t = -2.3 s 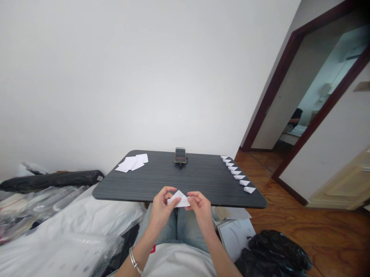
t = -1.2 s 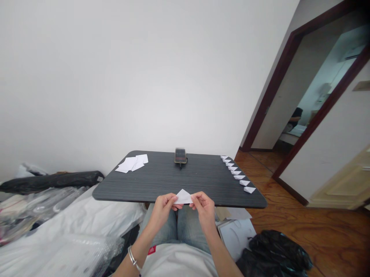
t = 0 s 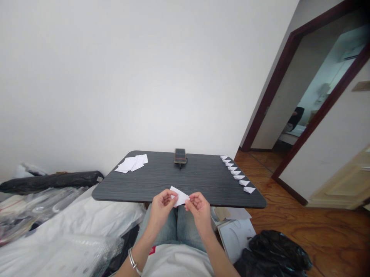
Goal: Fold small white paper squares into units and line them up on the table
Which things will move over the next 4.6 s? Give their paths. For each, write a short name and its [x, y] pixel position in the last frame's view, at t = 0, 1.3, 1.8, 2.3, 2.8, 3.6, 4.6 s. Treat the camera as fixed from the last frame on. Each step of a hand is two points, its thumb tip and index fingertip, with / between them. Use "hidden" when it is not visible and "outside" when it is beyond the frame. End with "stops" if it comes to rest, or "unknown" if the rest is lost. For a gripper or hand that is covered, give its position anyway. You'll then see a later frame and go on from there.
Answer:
folded white paper: [180, 197] [179, 209] [179, 208] [177, 206] [177, 205] [178, 205] [183, 198]
left hand: [179, 197]/[177, 198] [184, 202]/[182, 202] [181, 204]/[184, 207] [179, 203]/[181, 202] [179, 203]/[180, 198] [176, 194]/[180, 192] [174, 201]/[177, 203]
right hand: [185, 200]/[189, 199] [185, 200]/[185, 201] [185, 200]/[185, 207] [182, 203]/[183, 208] [183, 205]/[182, 208] [188, 205]/[184, 208] [192, 201]/[192, 205]

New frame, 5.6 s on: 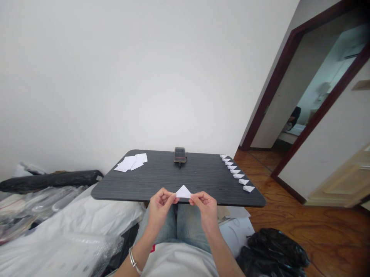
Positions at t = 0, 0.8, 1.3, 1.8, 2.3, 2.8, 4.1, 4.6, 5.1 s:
folded white paper: [183, 192] [180, 197] [181, 197] [178, 199] [177, 200] [182, 196] stops
left hand: [177, 195]/[173, 199] [183, 198]/[179, 192] [181, 196]/[179, 190] [184, 198]/[182, 203] [183, 200]/[181, 208] [180, 198]/[179, 194] [174, 193]/[174, 192] [175, 194]/[174, 197] [175, 194]/[174, 201]
right hand: [191, 195]/[192, 199] [189, 196]/[192, 195] [190, 196]/[193, 194] [189, 198]/[187, 201] [187, 199]/[184, 202] [189, 197]/[189, 203] [185, 199]/[185, 204] [188, 197]/[188, 203] [188, 198]/[188, 205]

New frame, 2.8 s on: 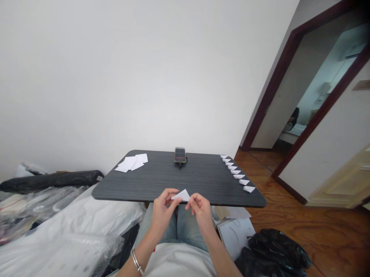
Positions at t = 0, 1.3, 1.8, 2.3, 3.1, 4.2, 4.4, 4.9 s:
left hand: [180, 199]/[179, 195] [173, 194]/[173, 192] [175, 194]/[174, 198] [174, 195]/[174, 201] unknown

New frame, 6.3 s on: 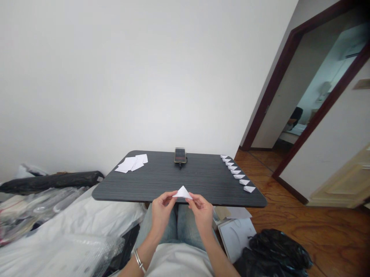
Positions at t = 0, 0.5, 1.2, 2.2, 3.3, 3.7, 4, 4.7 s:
folded white paper: [183, 193] [183, 195] [180, 195] [180, 201] [180, 200] [183, 198] [184, 198] [184, 202]
left hand: [177, 197]/[178, 193] [182, 198]/[182, 197] [179, 196]/[180, 203] [184, 198]/[182, 202] [182, 199]/[180, 196] [177, 197]/[180, 193] [181, 202]/[182, 200] [183, 205]/[183, 205]
right hand: [188, 198]/[187, 195] [188, 201]/[184, 198] [191, 200]/[183, 197] [186, 199]/[187, 207] [185, 199]/[187, 208] [189, 196]/[190, 206] [189, 196]/[191, 205] [186, 205]/[185, 206]

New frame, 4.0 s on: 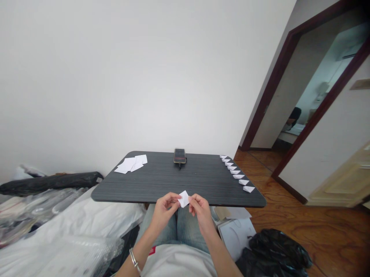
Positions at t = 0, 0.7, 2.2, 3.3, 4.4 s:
left hand: [181, 203]/[181, 200] [183, 206]/[183, 206] [180, 199]/[178, 205] [182, 201]/[182, 206] [184, 202]/[183, 209]
right hand: [189, 196]/[191, 206] [186, 205]/[184, 206] [187, 199]/[188, 206] stops

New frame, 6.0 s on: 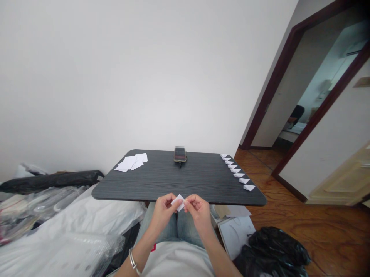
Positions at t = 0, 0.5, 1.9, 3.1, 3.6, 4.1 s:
left hand: [183, 200]/[179, 208] [181, 199]/[177, 208] [178, 197]/[180, 199] [180, 201]/[180, 200] [179, 203]/[179, 204] [177, 196]/[175, 197]

